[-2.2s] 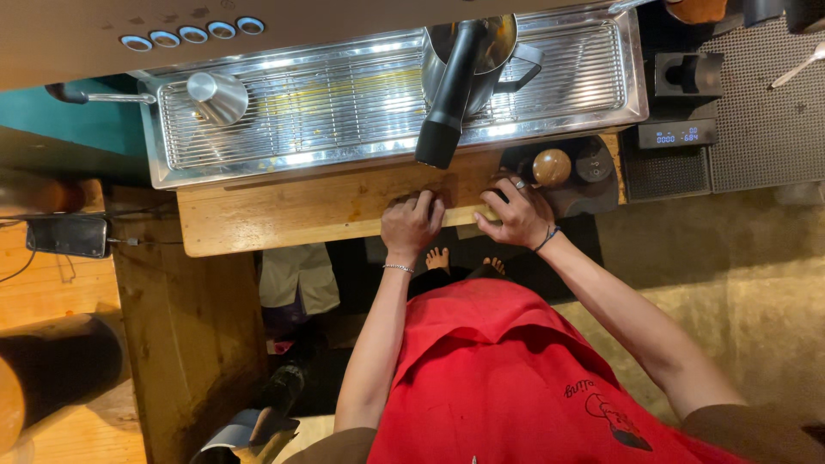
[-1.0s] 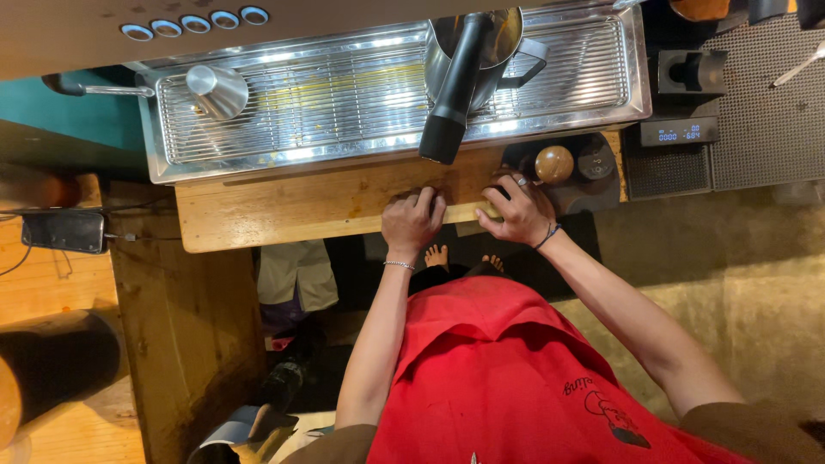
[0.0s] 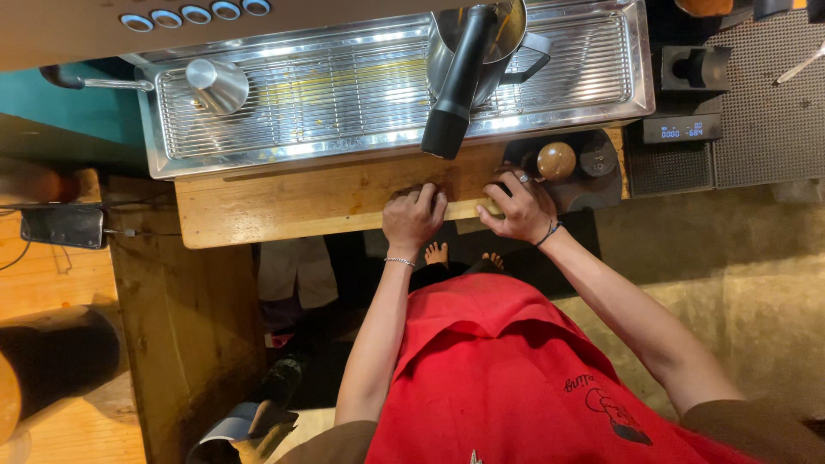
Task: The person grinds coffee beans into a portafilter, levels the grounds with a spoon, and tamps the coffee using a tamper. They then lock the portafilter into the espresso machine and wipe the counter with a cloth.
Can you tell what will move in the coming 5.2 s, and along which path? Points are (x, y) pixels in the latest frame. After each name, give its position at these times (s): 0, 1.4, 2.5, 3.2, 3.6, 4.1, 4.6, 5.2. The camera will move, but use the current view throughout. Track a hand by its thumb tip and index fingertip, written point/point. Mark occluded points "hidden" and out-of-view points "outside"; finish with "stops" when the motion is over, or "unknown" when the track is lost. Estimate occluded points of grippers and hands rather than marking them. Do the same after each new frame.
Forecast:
left hand: (438, 193)/(431, 196) (437, 193)/(431, 197) (437, 193)/(431, 197) (437, 192)/(431, 196) (438, 192)/(431, 197) (436, 193)/(427, 199) (416, 179)/(422, 184) (471, 127)/(436, 111)
right hand: (480, 203)/(488, 195) (480, 203)/(489, 195) (479, 203)/(488, 194) (477, 201)/(487, 194) (528, 130)/(537, 121) (542, 23)/(534, 77) (542, 27)/(539, 76) (545, 25)/(551, 74)

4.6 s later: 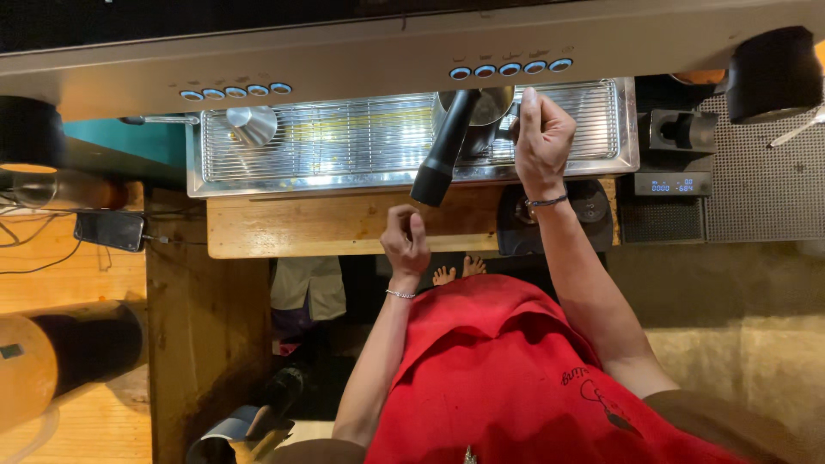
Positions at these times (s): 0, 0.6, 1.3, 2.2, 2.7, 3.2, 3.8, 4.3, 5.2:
steel pitcher with dark handle: (478, 117) (480, 118) (540, 113) (561, 112) (561, 112) hidden hidden hidden hidden
black-handled spouted portafilter: (452, 126) (452, 129) (454, 131) (446, 139) (416, 142) (202, 338) outside (217, 457) (231, 451)
brown cloth: (259, 438) (259, 438) (259, 438) (259, 438) (259, 438) (259, 438) (259, 438) (264, 443) (281, 436)
left hand: (415, 214)/(421, 218) (455, 181)/(427, 164) (456, 184)/(422, 184) (444, 200)/(410, 213) (345, 249)/(344, 244) (245, 396)/(253, 401) outside outside outside
right hand: (529, 94)/(527, 134) (531, 94)/(536, 134) (606, 77)/(597, 114) (419, 117)/(435, 152) (378, 168)/(393, 191) (234, 377)/(239, 371) outside (240, 440)/(230, 434) (253, 431)/(243, 427)

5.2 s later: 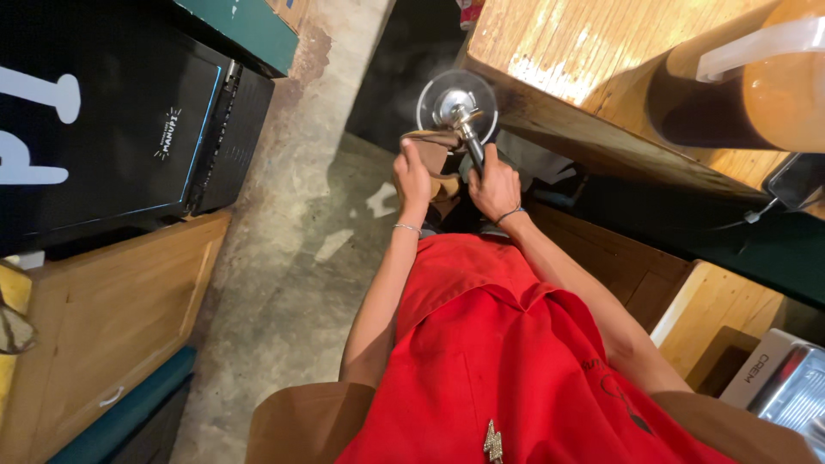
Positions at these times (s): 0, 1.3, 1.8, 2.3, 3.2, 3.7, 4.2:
black-handled spouted portafilter: (467, 131) (508, 140) (526, 180) (514, 164) (610, 245) (590, 445) outside
brown cloth: (436, 160) (475, 139) (477, 117) (480, 174) (447, 150) (447, 150) hidden
left hand: (411, 140)/(419, 144) (449, 93)/(442, 69) (474, 156)/(491, 142) (487, 121)/(502, 113) (597, 239)/(628, 230) outside outside
right hand: (477, 170)/(485, 156) (505, 190)/(506, 181) (510, 225)/(512, 214) (505, 221)/(504, 212) (559, 278)/(570, 273) (528, 456)/(537, 461) outside

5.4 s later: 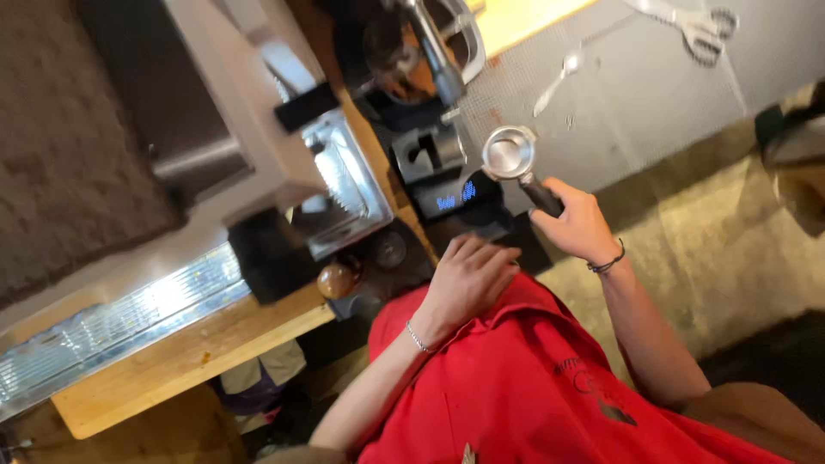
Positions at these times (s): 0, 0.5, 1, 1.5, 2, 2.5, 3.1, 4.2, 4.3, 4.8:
black-handled spouted portafilter: (525, 177) (560, 63) (569, 67) stops
portafilter with black dosing funnel: (425, 39) (425, 39) (425, 39) outside outside outside (480, 94) (418, 12) (413, 3) outside
left hand: (516, 268)/(513, 259) (476, 245)/(463, 254) (473, 242)/(463, 251) (466, 243)/(460, 249) (465, 239)/(459, 246) (468, 240)/(464, 246) (427, 137)/(381, 71) (396, 183)/(406, 140) (395, 180)/(404, 141) (387, 170)/(402, 138)
right hand: (536, 213)/(543, 202) (575, 101)/(583, 88) (465, 56)/(470, 40) (408, 52)/(411, 56) (413, 58)/(416, 57) (418, 59)/(420, 53) (494, 151)/(485, 142) (431, 35)/(427, 63) (423, 25)/(421, 54) (418, 14)/(422, 46)

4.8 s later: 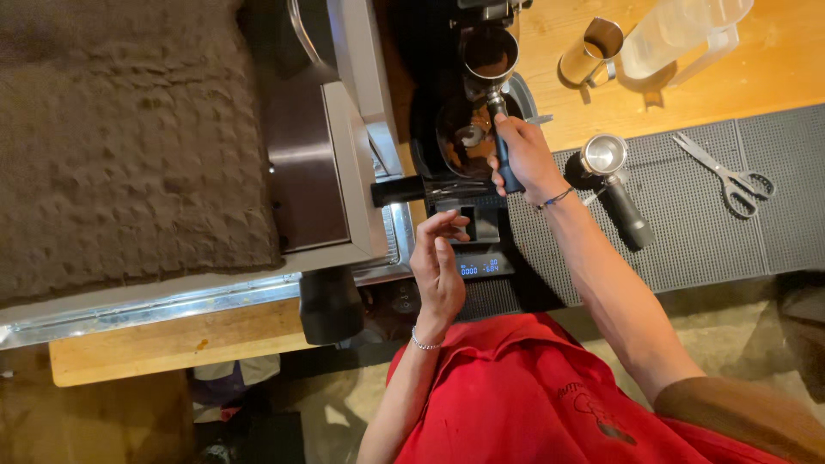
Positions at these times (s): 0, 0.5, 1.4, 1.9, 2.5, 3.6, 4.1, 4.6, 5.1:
left hand: (435, 237)/(454, 212) (435, 238)/(455, 216) (449, 236)/(466, 221) (449, 236)/(466, 222) (443, 236)/(461, 220) (445, 242)/(464, 228) (443, 241)/(462, 227) (439, 242)/(458, 228) (441, 249)/(460, 235)
right hand: (497, 111)/(493, 137) (491, 103)/(489, 133) (499, 109)/(501, 134) (502, 114)/(502, 135) (469, 114)/(464, 128) (477, 129)/(484, 133) (510, 142)/(517, 139) (495, 112)/(501, 127) (488, 120)/(490, 134)

